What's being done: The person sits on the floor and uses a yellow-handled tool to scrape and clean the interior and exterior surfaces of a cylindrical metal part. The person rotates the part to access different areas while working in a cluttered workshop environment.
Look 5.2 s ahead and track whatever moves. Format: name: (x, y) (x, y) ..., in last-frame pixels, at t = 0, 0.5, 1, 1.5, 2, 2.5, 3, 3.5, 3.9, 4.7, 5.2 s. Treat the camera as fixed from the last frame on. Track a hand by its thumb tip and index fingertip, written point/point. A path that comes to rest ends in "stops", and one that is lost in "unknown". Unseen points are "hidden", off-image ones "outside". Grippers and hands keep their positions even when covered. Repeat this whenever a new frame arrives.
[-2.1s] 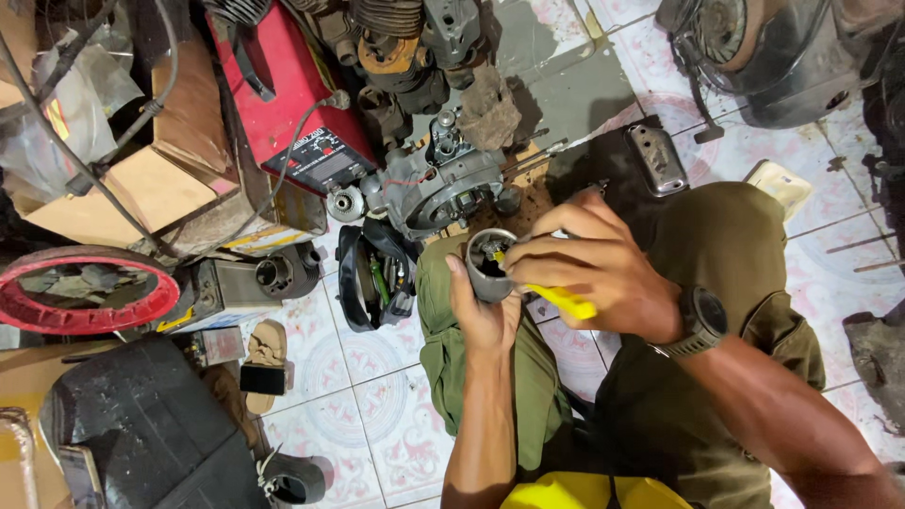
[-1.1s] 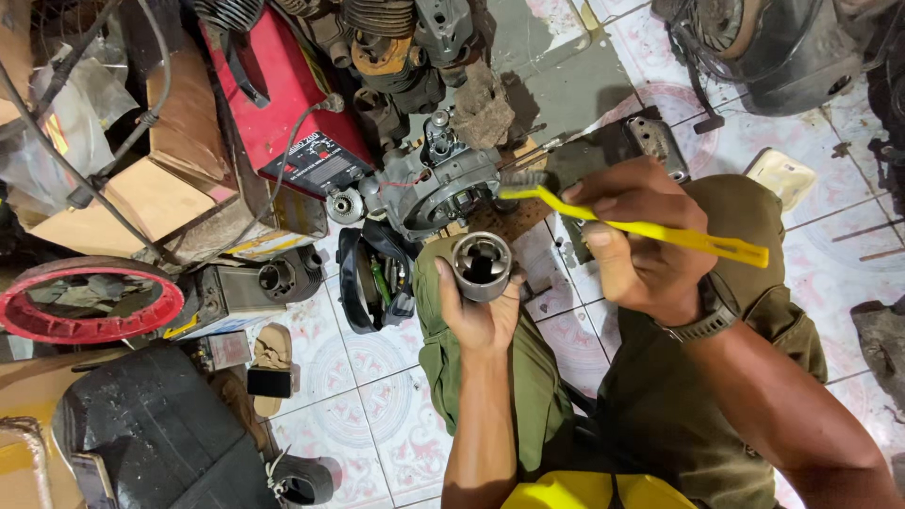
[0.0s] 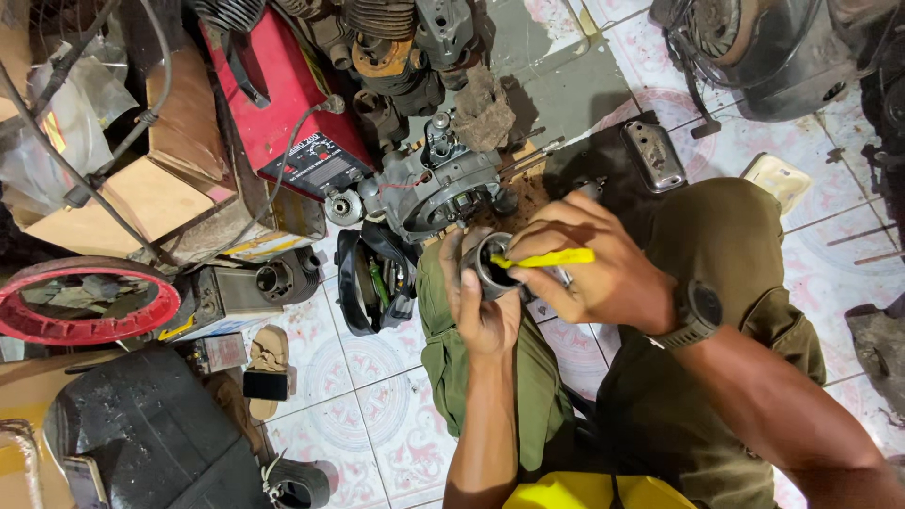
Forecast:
yellow toothbrush: (544, 259) (553, 254) (542, 261) (549, 264) (534, 262) (549, 262) (541, 268) (614, 221) (598, 227) (565, 249) (603, 232)
left hand: (466, 272)/(454, 236) (471, 275)/(461, 243) (466, 273)/(454, 245) (466, 272)/(453, 248) (456, 275)/(447, 250) (459, 279)/(446, 254) (453, 275)/(443, 253) (441, 277)/(442, 249) (445, 272)/(449, 245) (465, 274)/(462, 253) (457, 272)/(460, 252)
right hand: (516, 267)/(511, 256) (522, 269)/(517, 258) (513, 267)/(508, 259) (514, 266)/(510, 255) (507, 273)/(503, 262) (518, 268)/(509, 253) (507, 274)/(501, 260) (572, 217)/(581, 215) (555, 230)/(563, 220) (527, 258)/(525, 250) (563, 233)/(575, 256)

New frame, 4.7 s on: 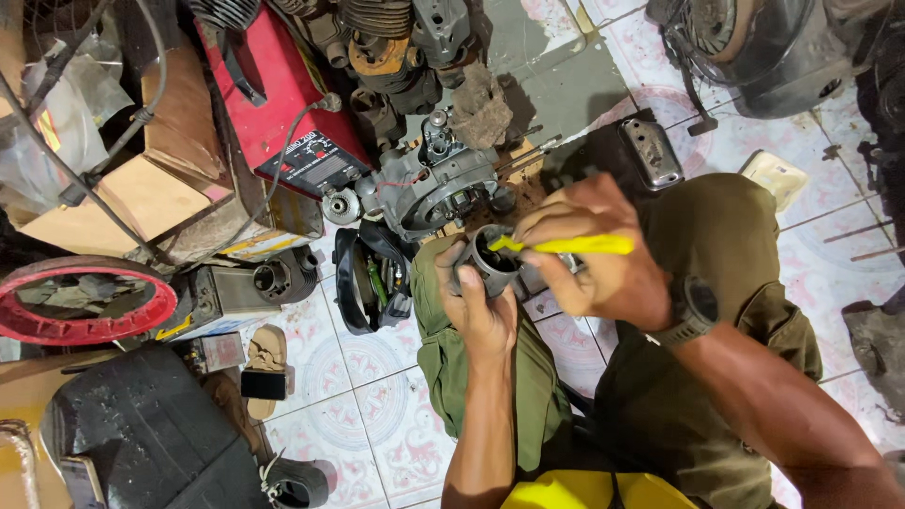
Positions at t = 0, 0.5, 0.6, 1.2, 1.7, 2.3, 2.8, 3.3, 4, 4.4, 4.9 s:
gray metal piston: (491, 257) (488, 257) (489, 256) (489, 255) (488, 257) (490, 268) (485, 264) (466, 203) (450, 218) (453, 230) (449, 235)
yellow toothbrush: (561, 245) (600, 227) (567, 239) (567, 236) (589, 231) (578, 189) (595, 169) (573, 162) (536, 210) (535, 213) (548, 238)
left hand: (462, 271)/(459, 251) (454, 269)/(457, 250) (457, 269)/(459, 249) (461, 267)/(460, 249) (457, 267)/(462, 248) (443, 271)/(464, 250) (449, 274)/(458, 244) (415, 196)/(443, 158) (407, 211)/(423, 175) (408, 222)/(426, 193) (418, 226)/(425, 198)
right hand: (524, 254)/(522, 245) (559, 228)/(572, 252) (524, 247)/(529, 242) (527, 242)/(532, 241) (542, 238)/(553, 246) (550, 196)/(555, 189) (601, 160)/(587, 160) (620, 149)/(633, 154) (567, 226)/(535, 209) (537, 216)/(524, 208) (516, 252)/(532, 254)

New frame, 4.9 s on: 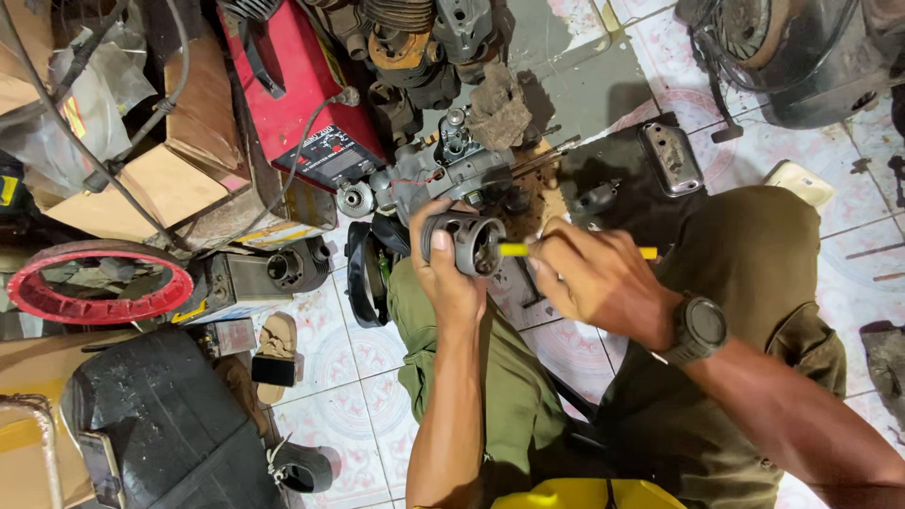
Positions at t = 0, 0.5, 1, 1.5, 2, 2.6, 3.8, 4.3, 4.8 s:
yellow toothbrush: (566, 252) (566, 257) (565, 254) (578, 238) (610, 204) (594, 219) (555, 281) (559, 282) (563, 283)
right hand: (532, 265)/(548, 267) (530, 267)/(546, 273) (530, 271)/(540, 275) (543, 257)/(543, 258) (569, 223)/(567, 222) (553, 235)/(562, 241) (528, 286)/(536, 303) (531, 285)/(541, 299) (539, 290)/(532, 291)

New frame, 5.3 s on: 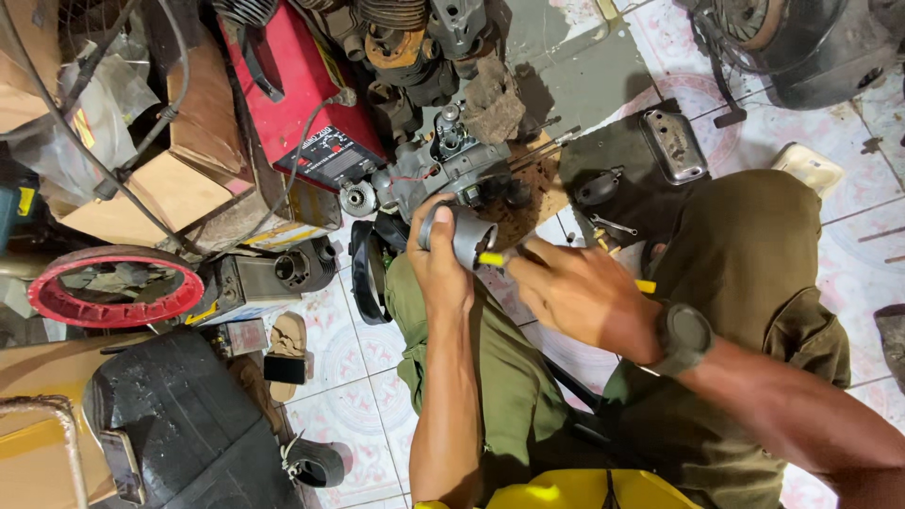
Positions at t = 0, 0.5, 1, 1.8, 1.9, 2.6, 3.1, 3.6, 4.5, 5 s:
yellow toothbrush: (554, 270) (560, 267) (568, 252) (538, 277) (522, 286) (547, 271) (528, 292) (544, 268) (536, 281) (540, 276)
right hand: (523, 281)/(519, 278) (535, 278)/(517, 272) (540, 262)/(527, 255) (527, 274)/(521, 284) (516, 294)/(513, 294) (528, 271)/(524, 281) (513, 296)/(501, 291) (527, 281)/(515, 278) (525, 281)/(518, 284) (518, 288)/(509, 279)

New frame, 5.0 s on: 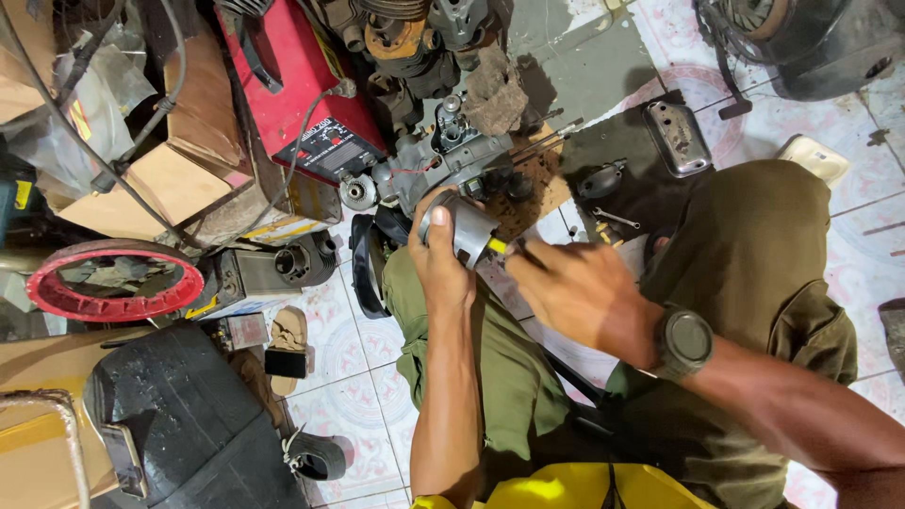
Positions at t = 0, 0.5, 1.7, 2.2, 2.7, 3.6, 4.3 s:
gray metal piston: (462, 228) (462, 217) (458, 225) (461, 222) (456, 207) (471, 215) (487, 211)
left hand: (441, 211)/(456, 188) (444, 212)/(442, 184) (437, 211)/(451, 197) (436, 207)/(440, 184) (442, 211)/(436, 184) (454, 207)/(452, 194) (469, 196)/(465, 192)
right hand: (521, 281)/(511, 272) (532, 252)/(540, 263) (518, 278)/(502, 275) (529, 263)/(519, 262) (519, 273)/(523, 270) (532, 269)/(528, 264) (534, 273)/(529, 276)

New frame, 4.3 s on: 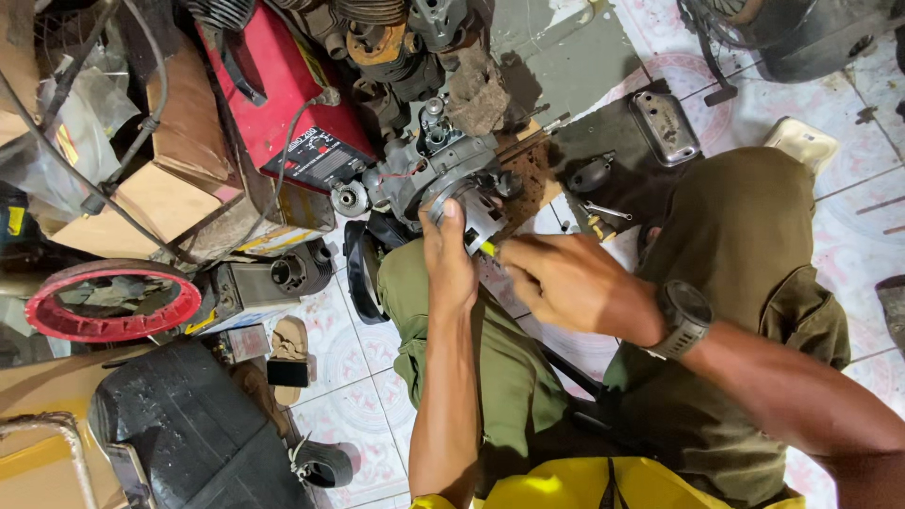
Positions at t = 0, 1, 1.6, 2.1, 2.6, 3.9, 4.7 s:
yellow toothbrush: (529, 271) (529, 265) (529, 268) (535, 266) (528, 256) (564, 253) (560, 246)
left hand: (448, 199)/(446, 194) (462, 189)/(432, 193) (454, 204)/(464, 188) (454, 200)/(438, 203) (411, 208)/(466, 198) (452, 206)/(444, 195) (423, 195)/(411, 193)
right hand: (517, 271)/(512, 275) (514, 266)/(517, 268) (521, 267)/(521, 277) (526, 267)/(535, 269) (539, 276)/(533, 274) (533, 278)/(516, 261) (530, 265)/(511, 250)

